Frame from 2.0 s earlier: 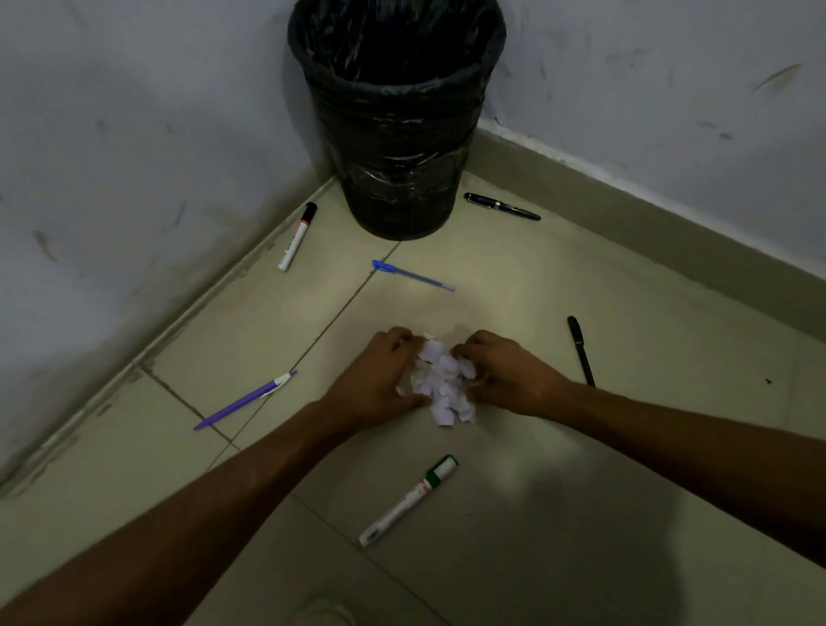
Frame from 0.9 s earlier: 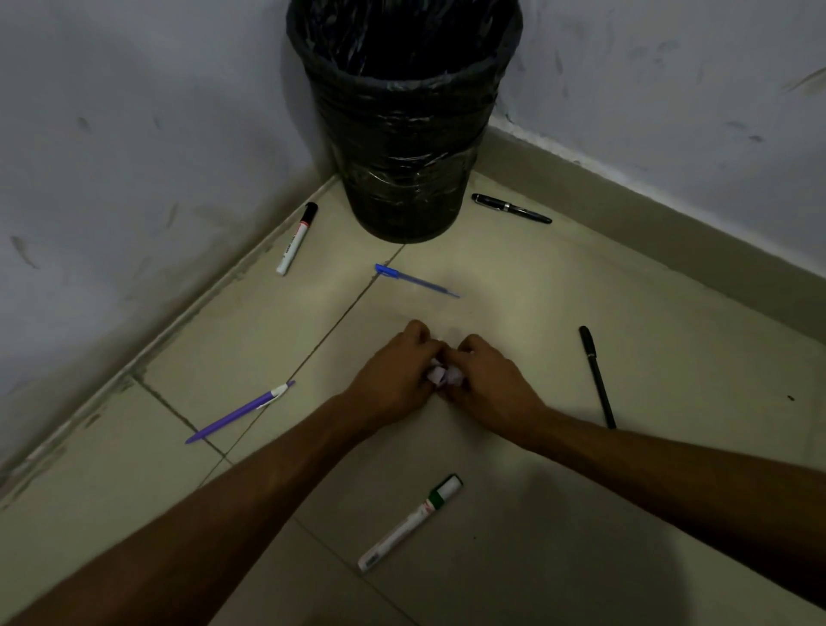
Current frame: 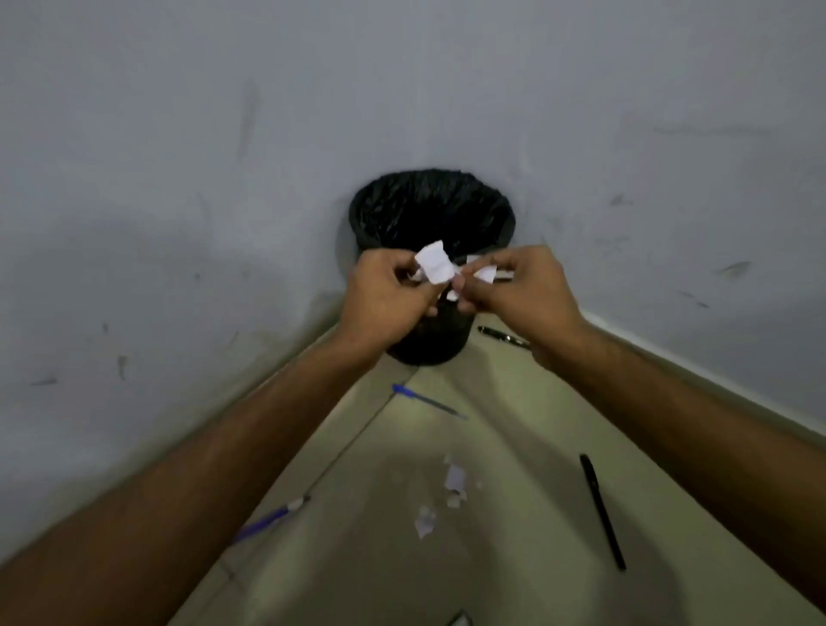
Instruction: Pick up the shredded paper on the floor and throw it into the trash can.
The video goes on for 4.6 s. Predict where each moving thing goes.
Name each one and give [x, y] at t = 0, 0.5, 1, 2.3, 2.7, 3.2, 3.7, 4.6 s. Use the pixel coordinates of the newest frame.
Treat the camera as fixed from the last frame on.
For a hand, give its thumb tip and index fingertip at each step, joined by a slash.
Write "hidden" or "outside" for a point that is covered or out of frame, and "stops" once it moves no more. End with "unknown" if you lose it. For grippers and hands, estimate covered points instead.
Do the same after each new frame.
bunch of shredded white paper: [449, 268] [419, 251] hidden hidden hidden hidden hidden hidden
small bunch of white paper scraps: [454, 483] [454, 483] [454, 483] [438, 472] [430, 479] [425, 489] [459, 327] hidden
left hand: [447, 275]/[440, 282] [413, 228]/[410, 228] [427, 463]/[413, 440] [401, 467]/[410, 452] [385, 457]/[396, 446] [386, 458]/[398, 450] [384, 404]/[396, 393] outside
right hand: [456, 281]/[458, 278] [449, 222]/[440, 208] [483, 483]/[474, 441] [449, 494]/[439, 455] [436, 505]/[412, 461] [424, 487]/[415, 480] [455, 314]/[455, 308] outside

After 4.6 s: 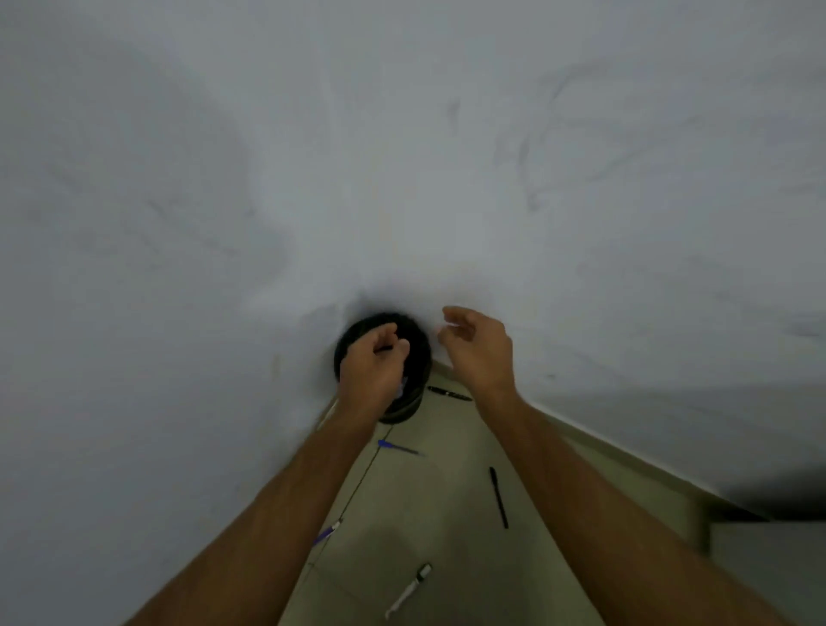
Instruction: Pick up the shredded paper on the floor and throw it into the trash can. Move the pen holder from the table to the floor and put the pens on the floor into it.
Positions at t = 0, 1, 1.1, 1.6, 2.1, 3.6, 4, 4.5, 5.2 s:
cream faceted pen holder: hidden hidden hidden outside [378, 507] [306, 489] stops
purple and white pen: [327, 532] [327, 532] [327, 532] [327, 532] [327, 532] [331, 530] [294, 507] [276, 500] [286, 504]
white marker with green cap: [409, 590] [409, 590] [409, 590] [409, 590] [409, 590] [409, 590] [356, 542] [294, 499] [302, 506]

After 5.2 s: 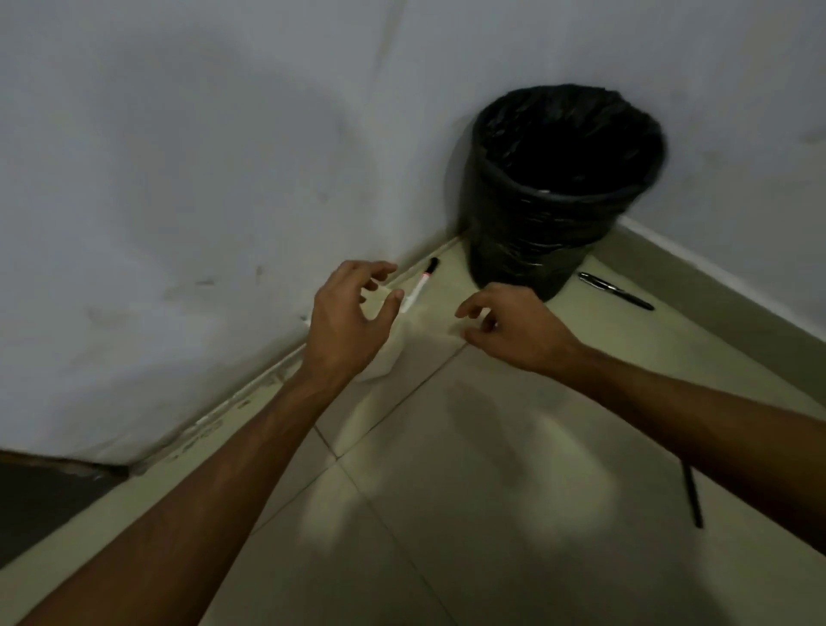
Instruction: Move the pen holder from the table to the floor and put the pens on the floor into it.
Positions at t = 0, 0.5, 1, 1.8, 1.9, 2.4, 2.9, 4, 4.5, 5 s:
white marker with green cap: [363, 338] [376, 351] stops
blue ballpoint pen: [524, 344] [528, 344] [586, 350] [284, 264] [287, 271] hidden hidden hidden hidden hidden
slim black pen: [690, 488] [690, 488] [692, 472] [352, 248] [344, 261] [338, 298] [340, 323] stops
white marker with black cap: [419, 285] [419, 285] [419, 285] [419, 285] [419, 285] [419, 285] [419, 285] [434, 254] [393, 221] [392, 306]
black pen with silver trim: [616, 290] [616, 290] [616, 290] [616, 290] [616, 290] [616, 290] [616, 290] [613, 288] [533, 308] [414, 313]
left hand: [399, 292]/[392, 268] [511, 343]/[531, 322] [589, 348]/[590, 322] [278, 256]/[270, 233] [282, 264]/[275, 244] [318, 300]/[324, 297] [348, 266]/[350, 258] [446, 254]/[430, 259] [395, 218]/[406, 218] [397, 299]/[394, 268]
right hand: [461, 330]/[457, 313] [659, 382]/[658, 382] [696, 465]/[720, 459] [348, 251]/[353, 240] [342, 264]/[346, 256] [339, 294]/[346, 291] [380, 304]/[389, 278] [608, 292]/[606, 283] [514, 305]/[511, 307] [415, 307]/[418, 288]

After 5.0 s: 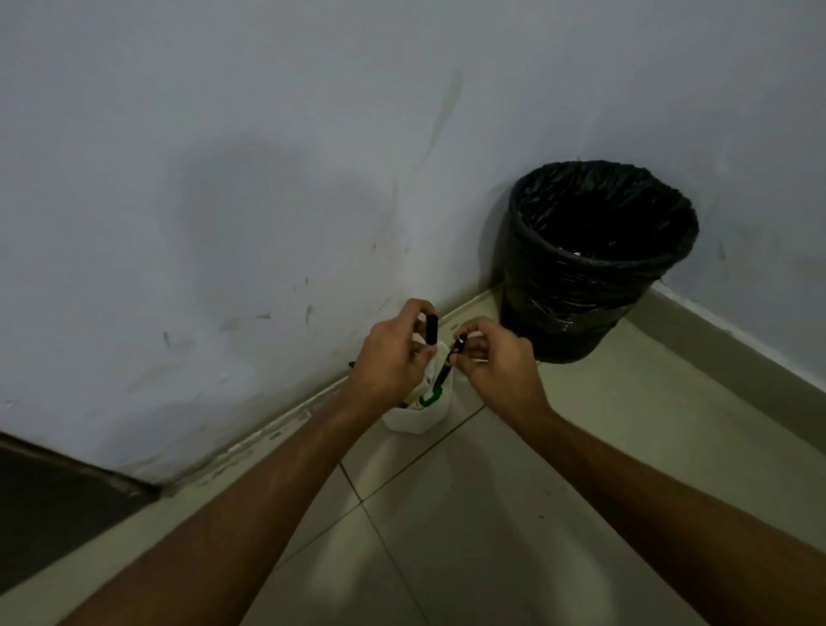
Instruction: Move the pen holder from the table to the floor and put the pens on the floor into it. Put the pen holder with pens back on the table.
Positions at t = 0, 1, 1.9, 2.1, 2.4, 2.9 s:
cream faceted pen holder: [418, 390] [417, 365] hidden hidden hidden hidden
white marker with black cap: [430, 354] [445, 388] stops
left hand: [434, 347]/[434, 319] [337, 353]/[340, 342] unknown
right hand: [451, 356]/[455, 338] [423, 408]/[437, 357] unknown

